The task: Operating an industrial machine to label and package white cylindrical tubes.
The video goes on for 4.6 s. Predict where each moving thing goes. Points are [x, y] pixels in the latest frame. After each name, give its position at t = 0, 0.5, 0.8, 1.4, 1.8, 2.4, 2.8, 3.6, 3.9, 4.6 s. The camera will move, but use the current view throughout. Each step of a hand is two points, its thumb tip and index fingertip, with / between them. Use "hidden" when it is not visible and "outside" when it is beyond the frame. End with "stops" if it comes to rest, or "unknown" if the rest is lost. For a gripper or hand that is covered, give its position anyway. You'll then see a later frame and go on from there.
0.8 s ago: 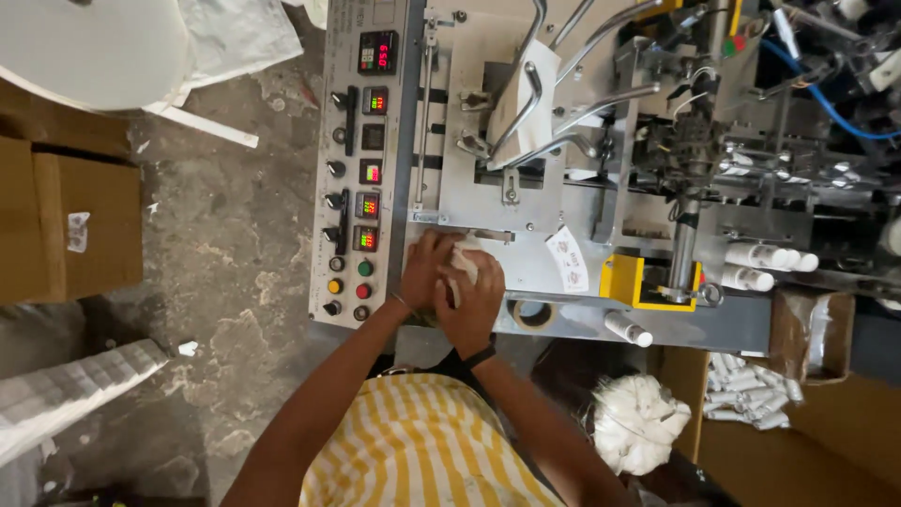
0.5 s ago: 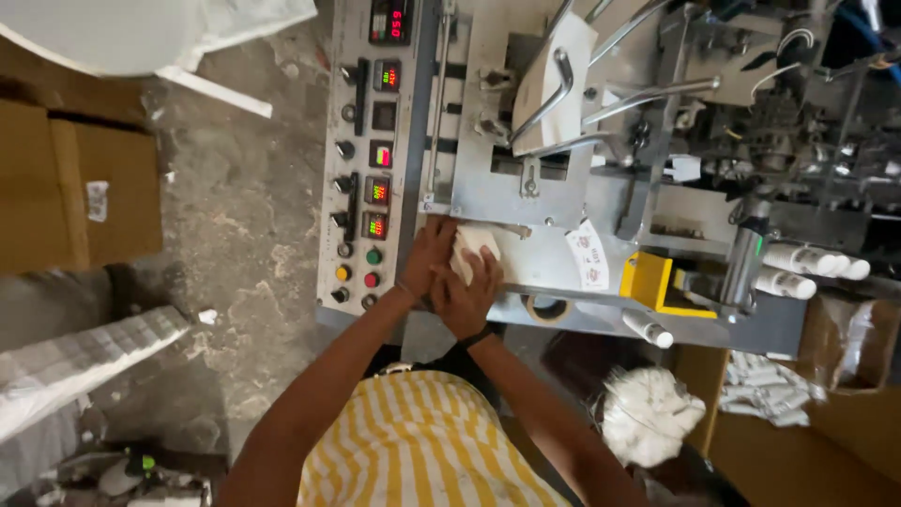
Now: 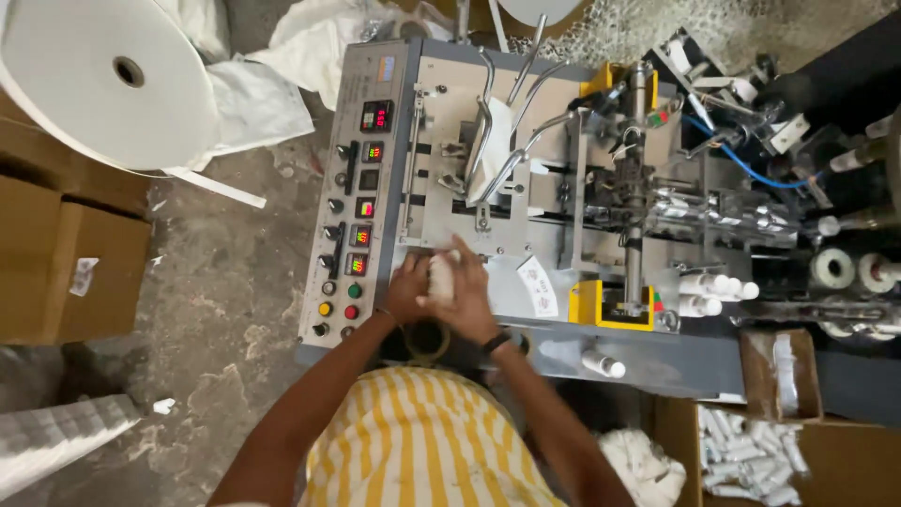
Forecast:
thick stack of white paper blanks: [442, 279] [471, 302] [468, 301] [458, 287] [451, 291] [447, 294] [464, 295] [533, 8] [514, 81] [519, 44]
left hand: [440, 296]/[435, 262] [452, 310]/[455, 262] [449, 311]/[454, 261] [454, 312]/[432, 253] [450, 314]/[429, 251] [449, 314]/[429, 253] [443, 304]/[448, 258] [461, 124]/[440, 49] [458, 104]/[441, 68] [480, 79]/[516, 52]
right hand: [425, 302]/[441, 260] [477, 323]/[495, 272] [478, 319]/[495, 267] [469, 292]/[501, 229] [467, 250]/[474, 208] [450, 322]/[458, 247] [473, 317]/[496, 269] [542, 137]/[595, 82] [534, 160]/[542, 122] [520, 157]/[527, 137]

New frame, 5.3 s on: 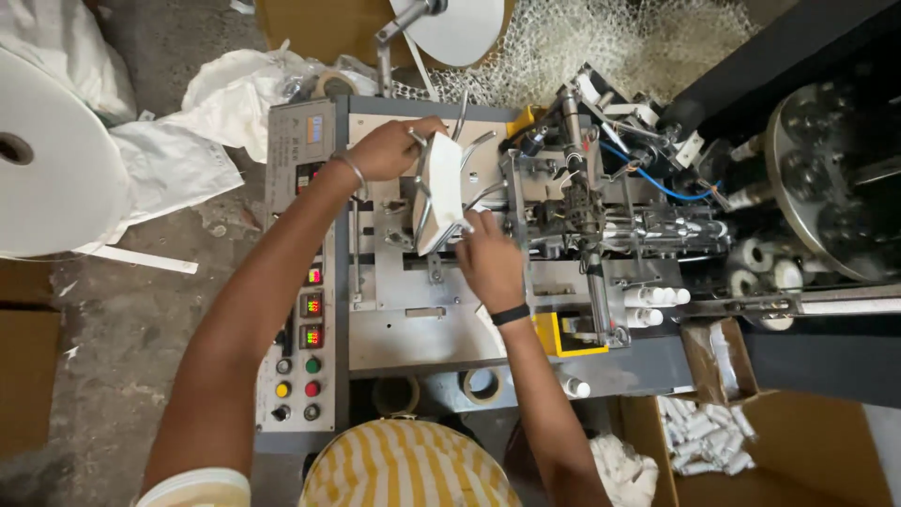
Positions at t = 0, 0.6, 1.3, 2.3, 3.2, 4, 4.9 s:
thick stack of white paper blanks: [439, 190] [421, 265] stops
thin bunch of printed curved paper blanks: [489, 327] [484, 336] [400, 348] [403, 389] [401, 394] [395, 375] [365, 146]
left hand: [424, 150]/[443, 140] [410, 332]/[412, 330] [370, 320]/[402, 350] [389, 410]/[390, 402] [395, 413]/[400, 410] [388, 380]/[390, 364] [317, 358]/[295, 334]
right hand: [466, 244]/[470, 225] [481, 367]/[500, 346] [402, 422]/[411, 379] [440, 407]/[429, 377] [404, 413]/[413, 375] [412, 399]/[403, 382] [384, 206]/[364, 186]

